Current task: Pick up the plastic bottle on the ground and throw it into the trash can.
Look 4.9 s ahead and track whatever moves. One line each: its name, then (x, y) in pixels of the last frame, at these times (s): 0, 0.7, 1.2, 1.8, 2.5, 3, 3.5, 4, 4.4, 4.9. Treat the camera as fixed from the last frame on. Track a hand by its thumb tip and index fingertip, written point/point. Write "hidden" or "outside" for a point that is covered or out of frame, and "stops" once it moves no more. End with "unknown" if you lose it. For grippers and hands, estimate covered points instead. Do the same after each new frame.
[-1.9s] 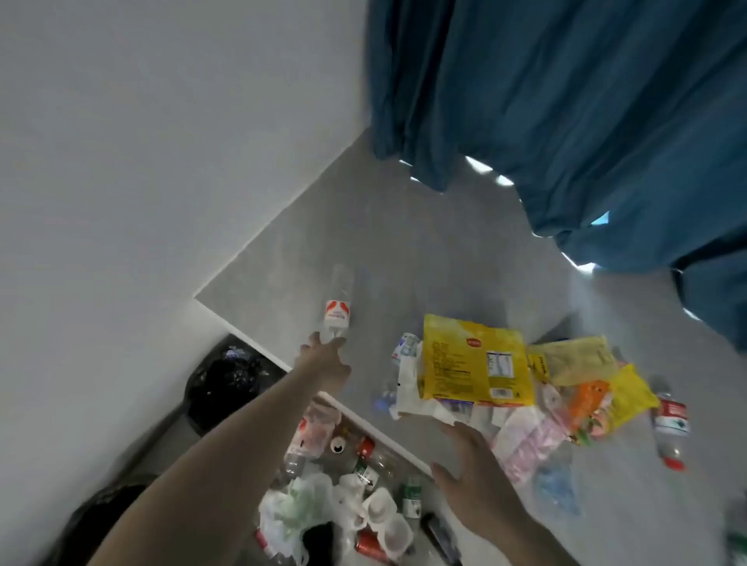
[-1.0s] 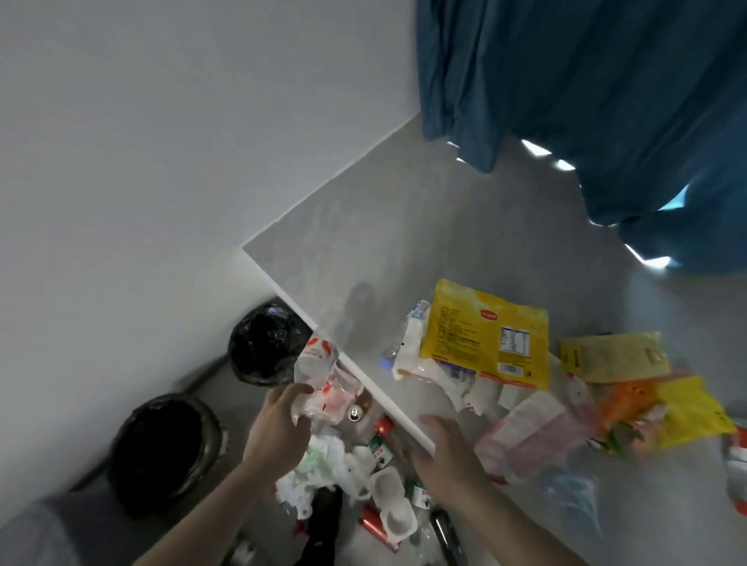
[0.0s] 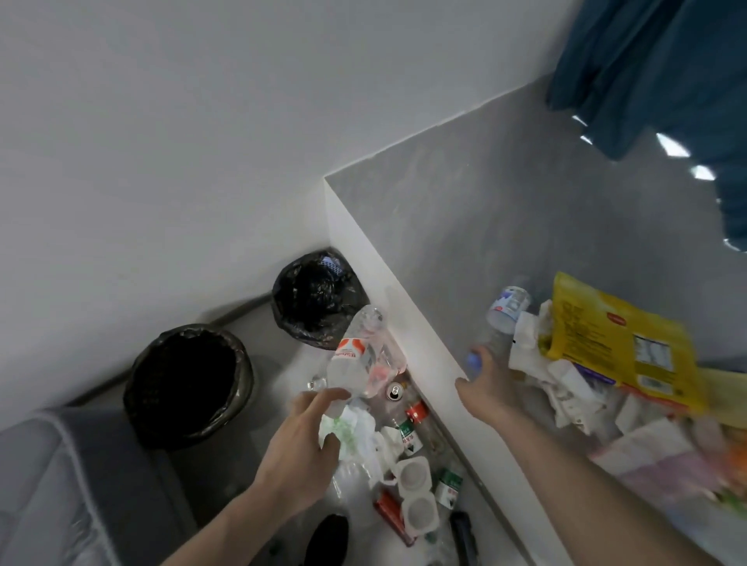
white-capped clear bottle with orange and white label: (351, 356) (454, 514) outside (150, 432) (162, 382) (192, 377) (189, 377) (186, 371) (183, 371) (178, 372)
blue-capped clear water bottle: (500, 323) (576, 519) (455, 532) (293, 406) (235, 364) (222, 364) (195, 388) (206, 385) (199, 392) (193, 386)
left hand: (329, 438)/(349, 394) outside outside (138, 464)/(141, 442) (147, 383)/(144, 380) (180, 371)/(176, 367) (167, 386)/(174, 367) (165, 378)/(166, 361) (149, 374)/(154, 360) (56, 393)/(58, 402)
right hand: (461, 382)/(472, 352) outside outside (296, 444)/(292, 421) (238, 359)/(243, 357) (238, 347)/(243, 349) (195, 375)/(201, 376) (202, 376)/(209, 372) (196, 383)/(203, 378) (177, 375)/(187, 373)

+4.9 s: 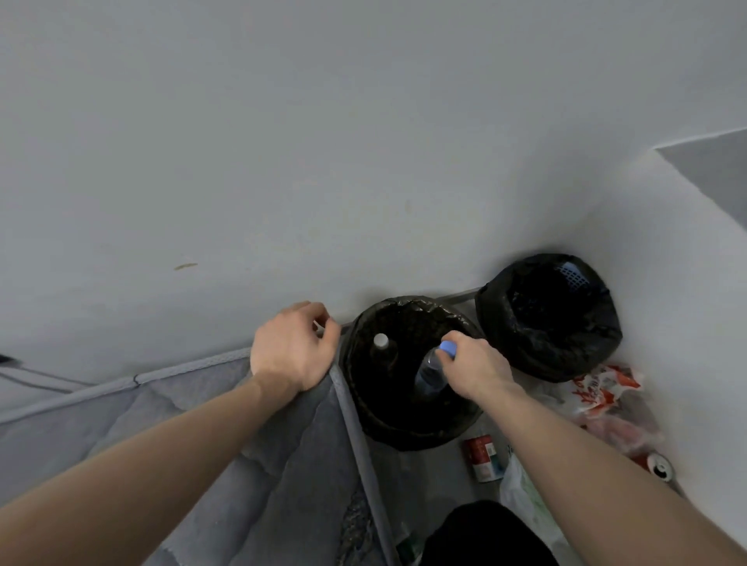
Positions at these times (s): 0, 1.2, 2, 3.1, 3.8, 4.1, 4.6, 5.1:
blue-capped clear water bottle: (433, 370) (420, 354) stops
red-capped water bottle with red label: (482, 456) (482, 456) (482, 456) (482, 456) (514, 468) (523, 474) outside outside
yellow-capped beverage bottle with red label: hidden hidden hidden (664, 521) (664, 521) (690, 544) outside outside
left hand: (332, 322)/(323, 335) (331, 326)/(324, 338) (445, 449)/(441, 435) (489, 521)/(465, 487) (521, 543)/(526, 540) (556, 547)/(538, 534) outside outside
right hand: (440, 347)/(445, 350) (427, 346)/(431, 324) outside/(722, 529) outside outside/(674, 543) outside outside outside

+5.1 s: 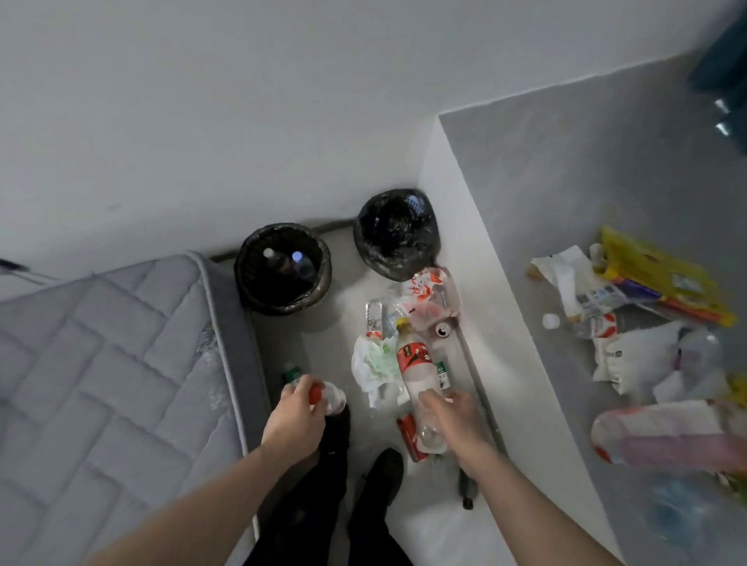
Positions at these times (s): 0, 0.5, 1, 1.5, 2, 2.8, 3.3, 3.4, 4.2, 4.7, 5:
red-capped water bottle with red label: (329, 398) (271, 348) (265, 274) (297, 256) (317, 270) stops
yellow-capped beverage bottle with red label: (419, 379) (359, 305) (358, 255) (366, 250) (369, 265) (329, 249) (292, 273) (294, 279) (306, 288) (303, 283) (310, 285)
left hand: (322, 396)/(321, 387) (256, 332)/(248, 332) (254, 260)/(248, 260) (289, 241)/(284, 243) (309, 267)/(308, 259) (240, 250)/(243, 238) (218, 271)/(202, 253) (217, 273)/(203, 254) (219, 276)/(207, 258) stops
right hand: (421, 400)/(433, 403) (335, 314)/(345, 316) (329, 241)/(343, 246) (345, 248)/(360, 236) (351, 260)/(364, 248) (310, 237)/(326, 224) (278, 274)/(280, 251) (280, 281)/(278, 258) (309, 283)/(299, 279) (303, 281)/(295, 278) (309, 293)/(301, 286)

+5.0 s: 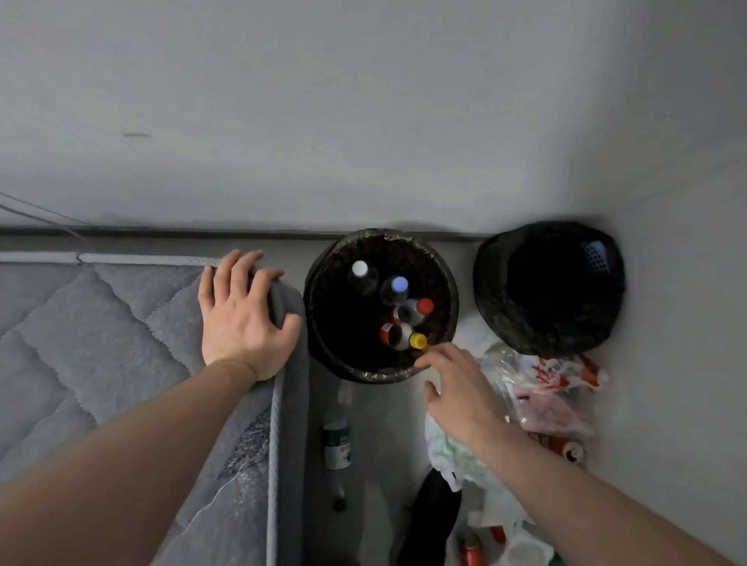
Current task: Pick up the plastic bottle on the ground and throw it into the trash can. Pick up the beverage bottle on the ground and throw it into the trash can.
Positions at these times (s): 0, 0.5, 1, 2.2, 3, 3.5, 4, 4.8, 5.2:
left hand: (290, 315)/(279, 280) outside/(333, 434) unknown
right hand: (427, 382)/(414, 362) outside unknown

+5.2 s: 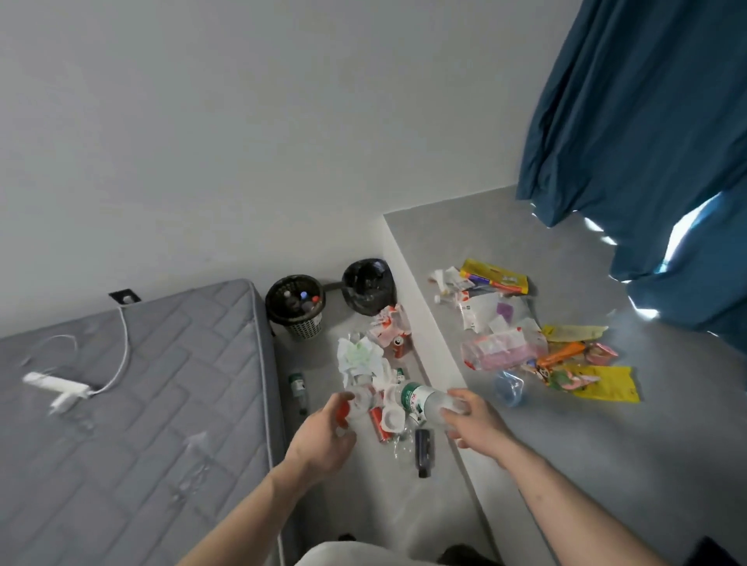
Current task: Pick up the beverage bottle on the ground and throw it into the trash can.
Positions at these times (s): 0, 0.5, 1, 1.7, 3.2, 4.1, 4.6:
red-capped water bottle with red and white label: (356, 404) (308, 347) (272, 294) (270, 265) (297, 309) (298, 323) (298, 323)
green-capped water bottle with green label: (430, 405) (366, 342) (330, 281) (316, 252) (323, 295) (317, 294) (291, 294)
left hand: (350, 433)/(353, 399) (292, 342)/(295, 333) (264, 279)/(264, 275) (266, 247)/(267, 247) (294, 302)/(295, 303) (282, 294)/(287, 293) (254, 287)/(253, 281)
right hand: (445, 415)/(446, 394) (370, 334)/(377, 323) (332, 266)/(339, 262) (313, 243)/(319, 237) (324, 291)/(328, 287) (317, 288)/(320, 284) (291, 292)/(291, 287)

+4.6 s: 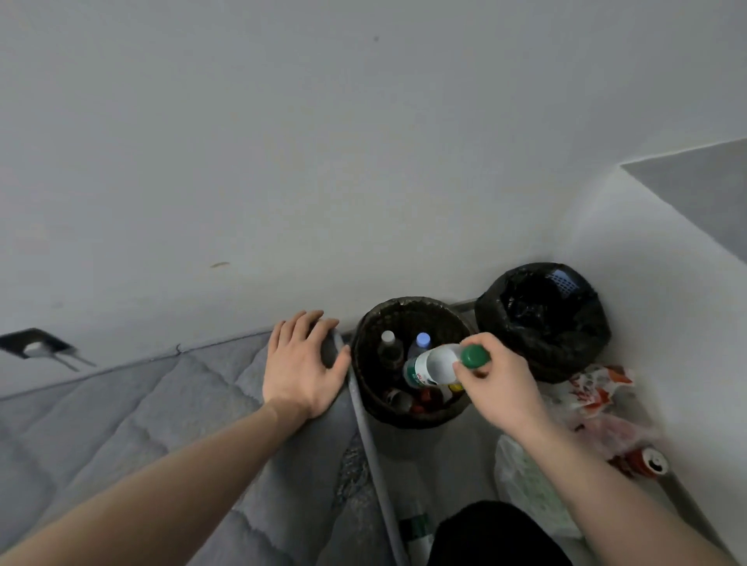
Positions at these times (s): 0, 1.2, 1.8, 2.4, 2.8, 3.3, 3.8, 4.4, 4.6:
green-capped water bottle with green label: (441, 365) (388, 386) (392, 390) stops
green-capped clear bottle with green and white label: (416, 531) (416, 531) (416, 531) (416, 531) (416, 531) (416, 531) (447, 520) outside hidden
left hand: (346, 348)/(336, 326) (346, 351)/(338, 331) (349, 354)/(338, 333) (415, 473)/(403, 432) (404, 459)/(401, 426) outside outside unknown
right hand: (459, 369)/(461, 354) (390, 392)/(380, 385) (499, 423)/(488, 398) (594, 563)/(572, 517) (578, 538)/(566, 509) outside outside unknown

